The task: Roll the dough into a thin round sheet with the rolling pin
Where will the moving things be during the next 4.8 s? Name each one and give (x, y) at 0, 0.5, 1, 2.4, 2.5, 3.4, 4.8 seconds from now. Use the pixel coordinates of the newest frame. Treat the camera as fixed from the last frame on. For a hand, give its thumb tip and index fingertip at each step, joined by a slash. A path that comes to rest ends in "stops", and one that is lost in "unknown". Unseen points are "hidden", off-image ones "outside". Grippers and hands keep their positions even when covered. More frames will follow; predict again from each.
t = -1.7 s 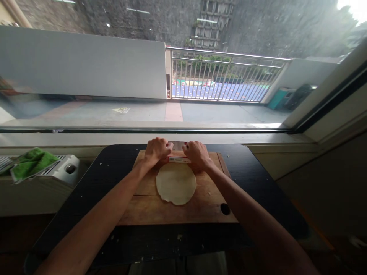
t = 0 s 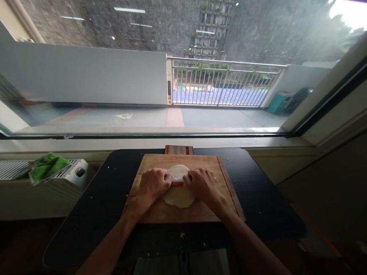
wooden rolling pin with red label: (178, 182) (179, 183) (178, 180) (179, 192) (178, 187) (179, 195) (179, 187)
left hand: (168, 172)/(165, 180) (167, 171)/(163, 180) (167, 167)/(163, 175) (163, 181)/(161, 189) (163, 176)/(161, 182) (166, 187)/(164, 172) (166, 175)/(168, 164)
right hand: (188, 175)/(190, 182) (197, 163)/(198, 171) (194, 168)/(195, 176) (196, 181)/(195, 167) (194, 177)/(195, 163) (194, 187)/(193, 169) (191, 180)/(194, 168)

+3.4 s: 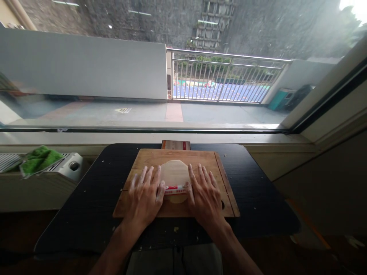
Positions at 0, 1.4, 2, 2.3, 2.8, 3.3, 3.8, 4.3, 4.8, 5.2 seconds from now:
wooden rolling pin with red label: (174, 189) (174, 182) (172, 178) (174, 179) (171, 178) (170, 186) (173, 172) (172, 181) stops
left hand: (161, 181)/(160, 166) (161, 170)/(164, 159) (166, 156)/(166, 145) (200, 110)/(201, 108) (170, 154)/(174, 155) (158, 178)/(167, 166) (163, 161)/(170, 152) (160, 176)/(168, 163) (162, 168)/(169, 157) (162, 165)/(169, 154)
right hand: (189, 182)/(189, 164) (187, 175)/(190, 163) (185, 168)/(189, 158) (186, 169)/(189, 159) (187, 170)/(188, 159) (184, 180)/(190, 166) (186, 160)/(184, 149) (184, 180)/(181, 162) (186, 164)/(185, 151) (186, 176)/(185, 159)

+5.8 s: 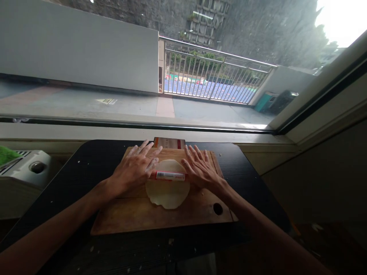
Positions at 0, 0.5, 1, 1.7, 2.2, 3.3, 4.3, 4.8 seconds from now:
wooden rolling pin with red label: (167, 176) (166, 181) (163, 189) (167, 176) (166, 184) (165, 183) (165, 188) (164, 190)
left hand: (156, 160)/(161, 148) (151, 166)/(157, 153) (147, 178)/(151, 162) (157, 166)/(156, 153) (157, 183)/(160, 162) (159, 182)/(164, 165) (159, 200)/(163, 175) (155, 202)/(162, 177)
right hand: (182, 162)/(183, 149) (183, 177)/(179, 158) (178, 193)/(178, 168) (180, 165)/(179, 149) (182, 180)/(177, 160) (178, 184)/(172, 164) (174, 195)/(172, 171) (176, 198)/(173, 172)

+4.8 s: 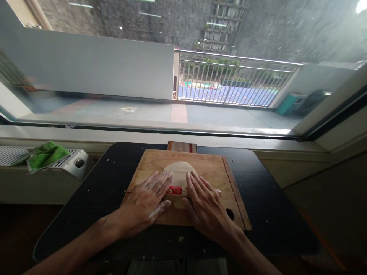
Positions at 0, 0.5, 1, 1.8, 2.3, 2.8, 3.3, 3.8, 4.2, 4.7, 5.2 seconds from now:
wooden rolling pin with red label: (176, 190) (176, 197) (177, 203) (177, 167) (176, 165) (177, 162) (177, 159) (177, 166) (177, 171) (177, 184) (178, 173)
left hand: (167, 201)/(174, 178) (164, 205)/(174, 183) (163, 213)/(173, 189) (169, 144)/(169, 141) (166, 139)/(165, 140) (168, 135)/(165, 138) (172, 135)/(169, 140) (171, 143)/(169, 147) (174, 154)/(168, 163) (170, 170)/(165, 180) (170, 150)/(166, 160)
right hand: (187, 199)/(184, 174) (180, 222)/(181, 184) (183, 225)/(181, 192) (189, 145)/(189, 138) (191, 140)/(189, 140) (193, 136)/(190, 139) (193, 131)/(191, 142) (186, 146)/(188, 154) (187, 160)/(188, 169) (187, 174)/(189, 181) (188, 155)/(189, 164)

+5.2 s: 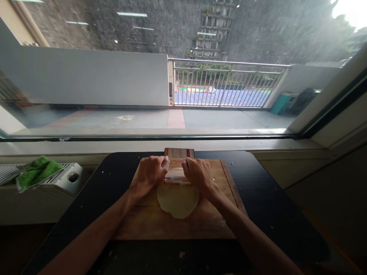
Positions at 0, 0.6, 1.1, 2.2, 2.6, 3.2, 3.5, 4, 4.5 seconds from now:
wooden rolling pin with red label: (175, 180) (175, 179) (175, 197) (174, 211) (175, 199) (175, 195) (177, 182) (177, 175) (184, 174)
left hand: (166, 157)/(162, 167) (167, 157)/(164, 165) (163, 182)/(160, 192) (158, 206)/(164, 189) (164, 179)/(164, 171) (214, 145)/(211, 149) (178, 162)/(173, 168) (161, 162)/(159, 165) (163, 160)/(163, 169)
right hand: (185, 160)/(187, 170) (184, 165)/(185, 174) (181, 189)/(179, 193) (187, 214)/(188, 187) (181, 203)/(181, 180) (182, 203)/(181, 188) (194, 188)/(190, 183) (193, 181)/(191, 179) (203, 182)/(202, 179)

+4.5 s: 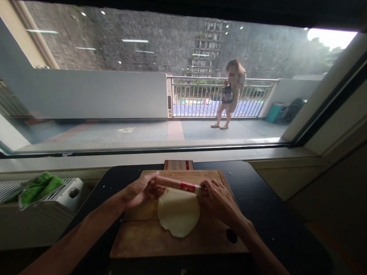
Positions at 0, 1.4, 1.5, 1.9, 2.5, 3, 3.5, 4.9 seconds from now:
wooden rolling pin with red label: (183, 186) (179, 187) (180, 185) (180, 188) (180, 190) (180, 196) (180, 184) (184, 194)
left hand: (163, 173)/(163, 182) (169, 176)/(168, 182) (169, 176)/(168, 181) (169, 174)/(167, 180) (168, 174)/(167, 178) (165, 183)/(169, 179) (169, 170)/(168, 158) (173, 178)/(173, 165)
right hand: (203, 194)/(201, 191) (189, 171)/(193, 179) (188, 168)/(192, 177) (196, 175)/(197, 185) (197, 176)/(198, 185) (197, 182)/(198, 169) (196, 166)/(200, 155) (199, 192)/(198, 175)

